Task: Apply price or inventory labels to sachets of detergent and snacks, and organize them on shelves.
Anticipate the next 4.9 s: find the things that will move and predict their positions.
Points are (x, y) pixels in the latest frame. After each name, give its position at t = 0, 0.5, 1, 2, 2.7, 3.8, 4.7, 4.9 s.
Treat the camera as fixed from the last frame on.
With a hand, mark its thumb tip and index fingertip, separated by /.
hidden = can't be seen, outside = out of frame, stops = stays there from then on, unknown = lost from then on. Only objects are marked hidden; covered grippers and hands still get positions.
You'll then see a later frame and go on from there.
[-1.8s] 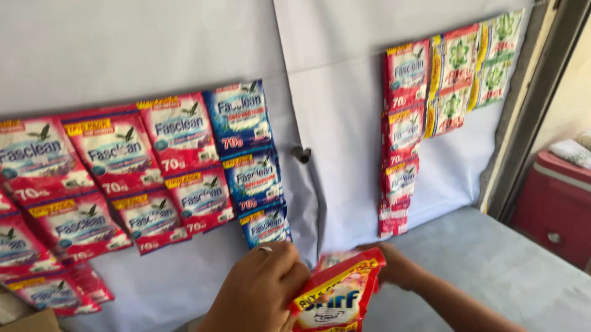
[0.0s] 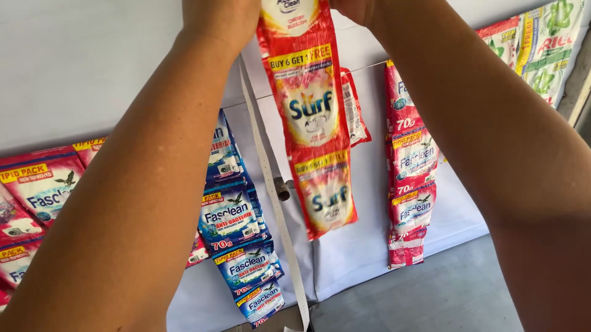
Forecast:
red Surf sachet strip: hidden hidden (391, 120) (374, 146) hidden hidden hidden hidden
white label backing strip: hidden hidden (241, 236) outside outside hidden hidden hidden

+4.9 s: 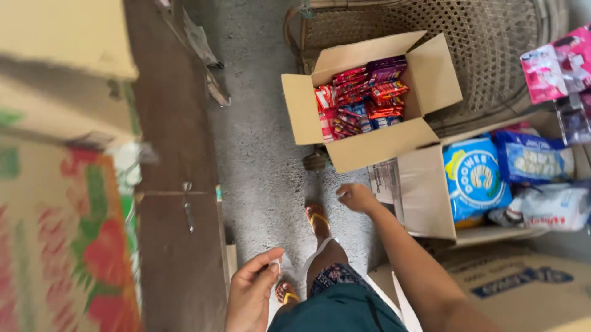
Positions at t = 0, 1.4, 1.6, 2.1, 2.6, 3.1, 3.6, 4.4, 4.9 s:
white label backing strip: (312, 256) (313, 221) (301, 245) outside outside hidden outside outside outside
pink Surf sachet strip: (387, 68) (402, 90) (386, 97) outside outside hidden outside hidden hidden
left hand: (277, 269)/(277, 253) (303, 254)/(308, 243) (289, 280)/(290, 267) outside outside unknown
right hand: (338, 200)/(338, 194) (407, 97)/(407, 95) (401, 102)/(398, 94) outside outside unknown

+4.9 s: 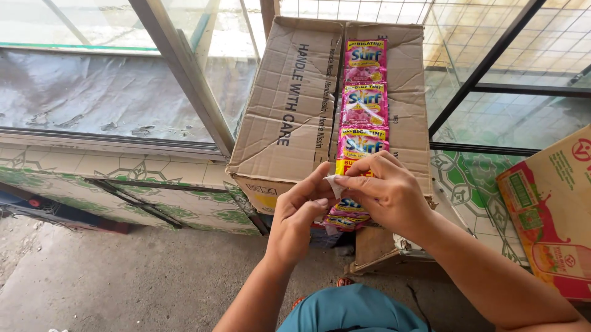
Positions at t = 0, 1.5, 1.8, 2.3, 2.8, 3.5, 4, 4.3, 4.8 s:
white label backing strip: (334, 187) (327, 220) (327, 217) (348, 177) (341, 193) (390, 236) (428, 239) (395, 242) (398, 256)
left hand: (321, 203)/(327, 165) (339, 171)/(316, 150) (337, 169)/(315, 147) (334, 169)/(340, 161) (336, 171)/(341, 159) (381, 238)/(390, 218) (427, 244)/(428, 223) (450, 253)/(447, 230) (458, 261)/(453, 235)
right hand: (345, 195)/(338, 179) (355, 183)/(352, 173) (357, 185)/(359, 178) (379, 85)/(378, 82) (371, 78)/(376, 63) (451, 199)/(452, 192) (469, 233)/(459, 232) (469, 252)/(464, 246) (479, 257)/(468, 249)

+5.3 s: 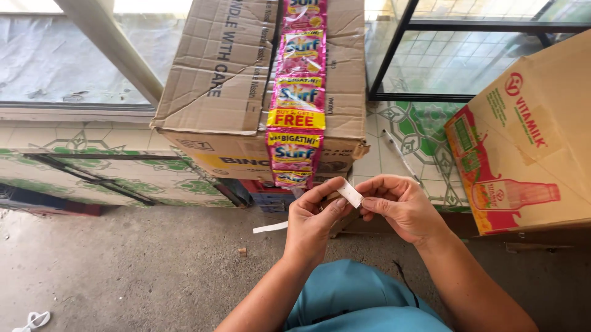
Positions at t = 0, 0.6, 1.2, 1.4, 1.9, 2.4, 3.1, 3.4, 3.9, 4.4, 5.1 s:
white label backing strip: (344, 194) (286, 228) (375, 196) (327, 198) (385, 202) (317, 230) (180, 279) (102, 273) (109, 246) stops
left hand: (343, 201)/(341, 180) (355, 203)/(353, 190) (380, 196)/(378, 181) (382, 198)/(379, 181) (368, 211)/(364, 204) (321, 237)/(330, 239) (123, 283)/(125, 273) (33, 274)/(31, 267) outside outside (334, 279)/(344, 248)
right hand: (368, 201)/(359, 191) (363, 210)/(358, 179) (401, 204)/(394, 181) (405, 199)/(395, 189) (457, 203)/(442, 196) (326, 262)/(315, 246) (266, 236)/(259, 218) (244, 223)/(237, 207) (248, 210)/(241, 193) (258, 212)/(254, 197) (366, 178)/(357, 172)

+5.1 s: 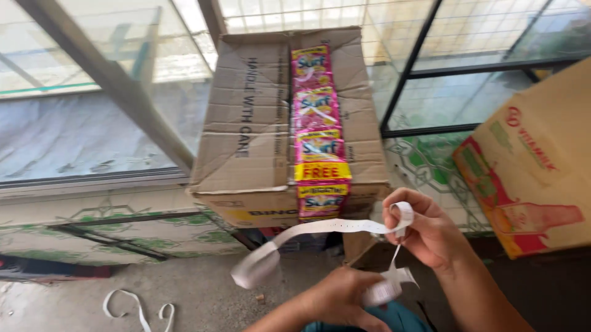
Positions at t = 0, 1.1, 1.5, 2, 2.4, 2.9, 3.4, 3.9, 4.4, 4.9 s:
white price label strip: (323, 226) (448, 227) (419, 221) (455, 237) (445, 218) (410, 220) (403, 221) (391, 214) stops
clear ballpoint pen: (440, 187) (440, 187) (440, 187) (440, 187) (440, 187) (440, 187) (440, 187) (425, 201) (473, 197) (493, 219)
left hand: (384, 323)/(386, 287) (449, 301)/(452, 305) (416, 196)/(426, 189) (454, 231)/(477, 260) (441, 247)/(433, 231) (406, 248)/(422, 235) (412, 250)/(424, 238) (409, 244)/(412, 233) stops
right hand: (399, 214)/(388, 208) (455, 218)/(436, 211) (443, 263)/(435, 244) (480, 230)/(454, 218) (443, 222)/(442, 216) (411, 220)/(405, 218) (413, 215)/(410, 209) (428, 215)/(433, 211) (437, 202)/(440, 203) (438, 209)/(439, 208)

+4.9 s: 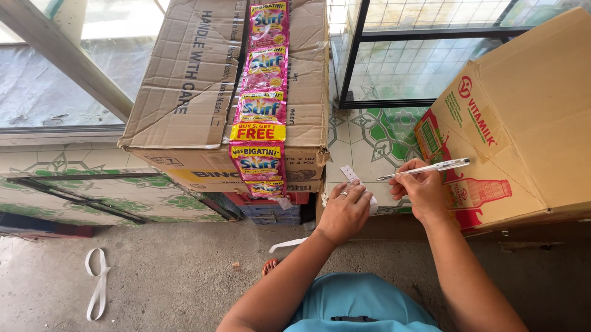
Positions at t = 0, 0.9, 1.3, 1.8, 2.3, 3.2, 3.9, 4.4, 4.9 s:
clear ballpoint pen: (425, 170) (386, 157) (382, 155) (382, 161) (390, 160) (395, 165) (393, 169) (395, 174) (404, 166)
right hand: (398, 174)/(399, 173) (359, 164)/(357, 163) (358, 167)/(356, 169) (358, 169)/(356, 171) (363, 172)/(362, 175) (368, 174)/(367, 177) (367, 175)/(366, 177) (368, 180)/(369, 182) (374, 173)/(373, 177)

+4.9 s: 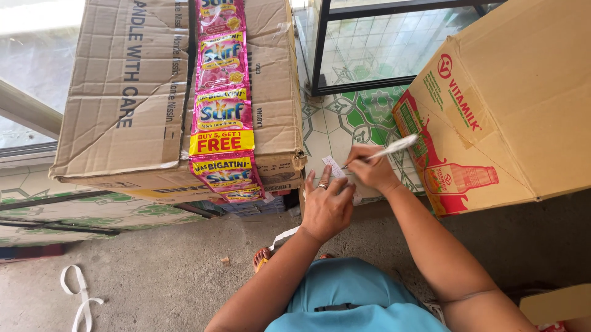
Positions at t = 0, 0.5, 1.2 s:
white price label strip: (334, 168) (348, 186) (328, 204)
clear ballpoint pen: (380, 152) (361, 135) (346, 129)
left hand: (348, 201)/(355, 188) (346, 199)/(354, 193) (330, 214)/(313, 177)
right hand: (352, 161)/(351, 165) (364, 148)/(378, 142) (340, 183)/(348, 169)

